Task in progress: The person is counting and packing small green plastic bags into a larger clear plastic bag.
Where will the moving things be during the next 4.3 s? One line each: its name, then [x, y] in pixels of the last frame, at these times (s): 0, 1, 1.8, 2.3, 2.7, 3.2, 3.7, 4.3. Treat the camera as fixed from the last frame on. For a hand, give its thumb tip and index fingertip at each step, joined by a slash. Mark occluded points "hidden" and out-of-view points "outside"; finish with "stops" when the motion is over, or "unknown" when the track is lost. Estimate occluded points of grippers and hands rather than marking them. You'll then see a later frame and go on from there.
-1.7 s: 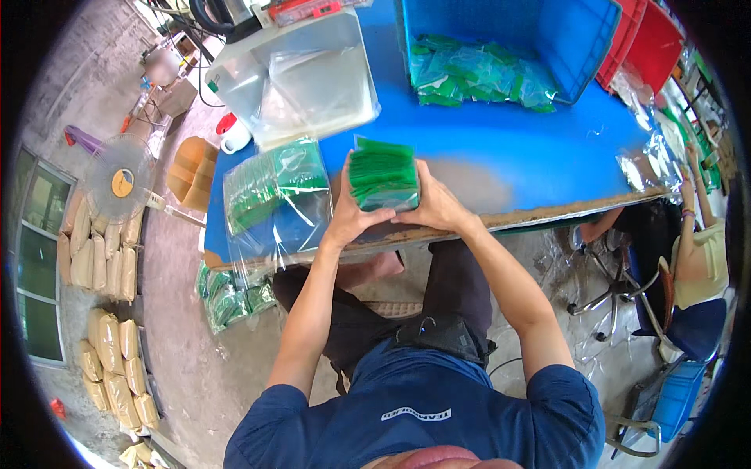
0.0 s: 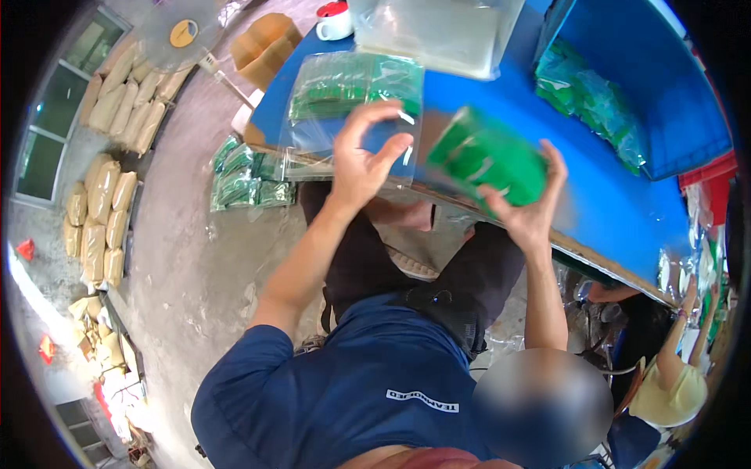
stack of small green plastic bags: [488, 162] [491, 152] [454, 159] [462, 138] [449, 115] [416, 122] [430, 121] hidden
large clear plastic bag holding green bags: [352, 111] [360, 105] [384, 108] [401, 116] [412, 121] [400, 140] [415, 148] [437, 164]
left hand: [414, 143]/[404, 117] [319, 130]/[322, 118] [404, 130]/[404, 126] [422, 132]/[422, 127] [447, 139]/[448, 135] [357, 78]/[368, 82] [378, 93]/[394, 91] [404, 129]/[413, 95]
right hand: [486, 187]/[539, 145] [493, 169]/[533, 139] [469, 152]/[456, 147] [472, 137]/[467, 134] [438, 106]/[435, 110] [428, 106]/[435, 116] [443, 137]/[468, 124] [419, 203]/[424, 175]

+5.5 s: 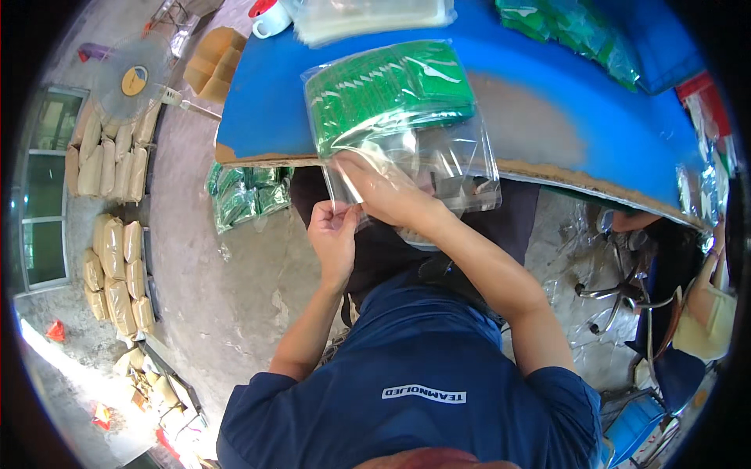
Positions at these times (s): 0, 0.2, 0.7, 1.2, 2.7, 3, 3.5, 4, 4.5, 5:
large clear plastic bag holding green bags: [399, 123] [394, 125] [388, 130] [412, 120] [396, 42] [401, 71] [396, 56] [410, 121] [402, 116] [422, 156]
left hand: [356, 209]/[345, 207] [339, 221]/[329, 220] [320, 167]/[279, 140] [393, 107]/[344, 65] [243, 36]/[252, 29] [254, 44]/[265, 42] [273, 45]/[283, 50] [314, 116]/[313, 136] [376, 79]/[342, 52] [361, 177]/[351, 165]
right hand: [354, 183]/[341, 167] [348, 212]/[341, 200] [361, 237]/[361, 231] [671, 258]/[668, 258] outside [527, 6]/[520, 9] [503, 9]/[499, 29] [494, 115]/[492, 140] [399, 82]/[416, 60] [470, 83]/[472, 98]

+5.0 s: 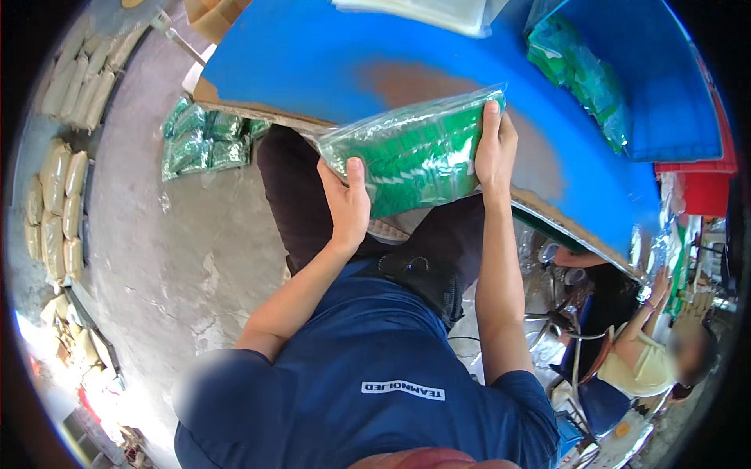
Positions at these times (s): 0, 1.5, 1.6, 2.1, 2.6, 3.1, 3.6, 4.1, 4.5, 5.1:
loose pile of small green plastic bags: [581, 76] [581, 76] [581, 76] [581, 76] [577, 84] [567, 108] [552, 110] stops
stack of small green plastic bags: hidden hidden hidden hidden hidden hidden hidden hidden [425, 139] [441, 178]
right hand: [488, 103]/[478, 115] [451, 179]/[453, 189] [452, 197]/[455, 207] [507, 158]/[503, 166] [584, 51]/[604, 63] [554, 86]/[584, 91] [549, 86]/[582, 87] [495, 64]/[508, 64] [439, 170]/[430, 173] [557, 119]/[549, 121]

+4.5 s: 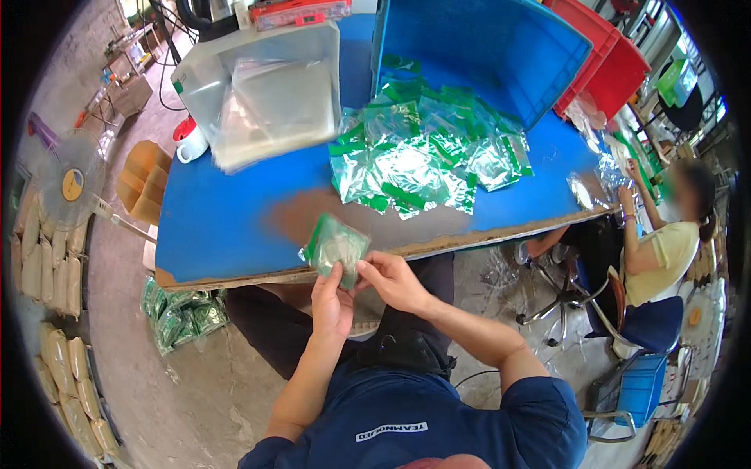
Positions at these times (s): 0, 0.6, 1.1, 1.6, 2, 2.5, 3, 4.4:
stack of small green plastic bags: [337, 249] [367, 270] [337, 260] [326, 279] [307, 285] [292, 276] [333, 274] [333, 290]
left hand: [331, 265]/[341, 255] [368, 296]/[366, 277] [337, 288]/[339, 272] [330, 301]/[324, 289] [327, 299]/[315, 286] [299, 298]/[284, 282] [343, 293]/[339, 276] [331, 310]/[331, 289]
right hand: [358, 267]/[355, 272] [433, 159]/[431, 165] [391, 205]/[401, 178] [359, 234]/[363, 209] [357, 285]/[349, 254] [356, 281]/[351, 241] [372, 257]/[369, 244] [404, 189]/[414, 182]

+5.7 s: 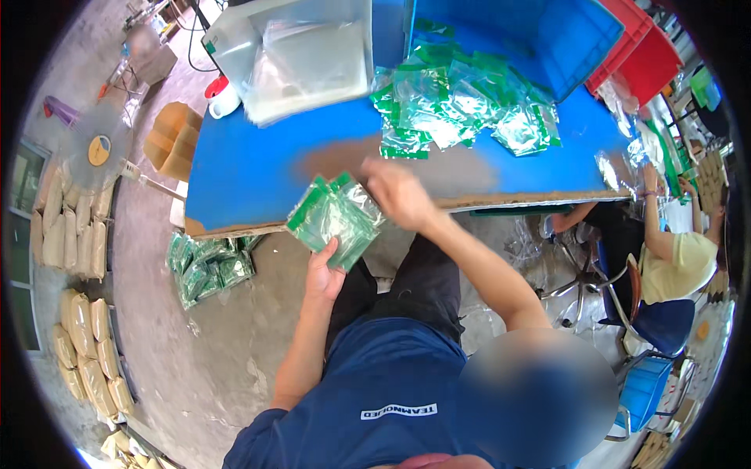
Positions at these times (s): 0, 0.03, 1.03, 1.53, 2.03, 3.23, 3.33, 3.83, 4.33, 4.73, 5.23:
stack of small green plastic bags: [333, 222] [333, 221] [282, 248] [272, 233] [328, 233] [346, 213] [345, 217] [327, 227] [293, 212] [269, 254] [298, 234]
left hand: [330, 241]/[331, 227] [329, 242]/[330, 228] [297, 271]/[285, 245] [283, 266]/[277, 244] [325, 254]/[324, 235] [345, 234]/[353, 215] [345, 240]/[346, 223] [336, 252]/[332, 232] [305, 247]/[290, 222] [270, 282]/[268, 255] [300, 262]/[300, 241]
right hand: [370, 204]/[368, 186] [375, 184]/[381, 165] [340, 219]/[325, 198] [336, 209]/[342, 192] [390, 122]/[409, 97] [387, 187]/[386, 192] [399, 152]/[404, 143] [382, 194]/[377, 179] [377, 193]/[368, 177] [417, 198]/[415, 193] [423, 183]/[425, 182]

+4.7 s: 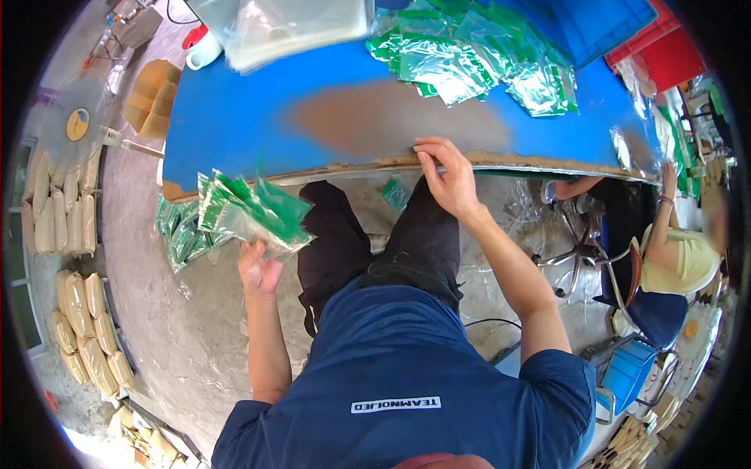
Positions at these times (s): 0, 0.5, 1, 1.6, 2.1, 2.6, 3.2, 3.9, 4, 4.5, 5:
stack of small green plastic bags: [255, 213] [287, 191] [295, 188] [318, 184] [327, 187] [308, 201] [301, 209] [287, 191] [304, 169] [356, 102] [347, 98]
left hand: [256, 245]/[253, 215] [288, 222]/[289, 199] [286, 214]/[296, 194] [327, 206]/[325, 183] [328, 214]/[330, 190] [309, 233]/[318, 201] [300, 244]/[313, 211] [291, 224]/[298, 194] [312, 207]/[306, 176] [362, 134]/[321, 67] [352, 131]/[317, 76]
right hand: [422, 154]/[420, 148] [430, 137]/[432, 136] [435, 132]/[438, 133] [385, 154]/[380, 128] [389, 181]/[387, 157] [372, 170]/[367, 156] [387, 173]/[384, 146] [364, 159]/[358, 156] [353, 170]/[353, 152] [360, 135]/[383, 81] [355, 146]/[378, 95]

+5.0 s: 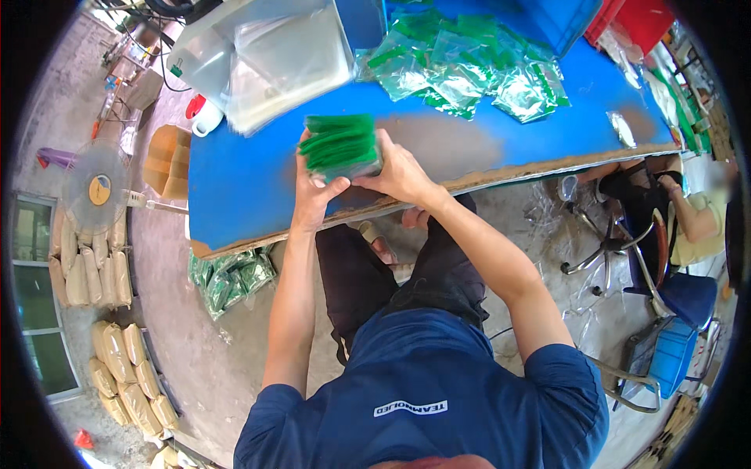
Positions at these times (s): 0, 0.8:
left hand: [351, 178]/[311, 131] [362, 185]/[352, 161]

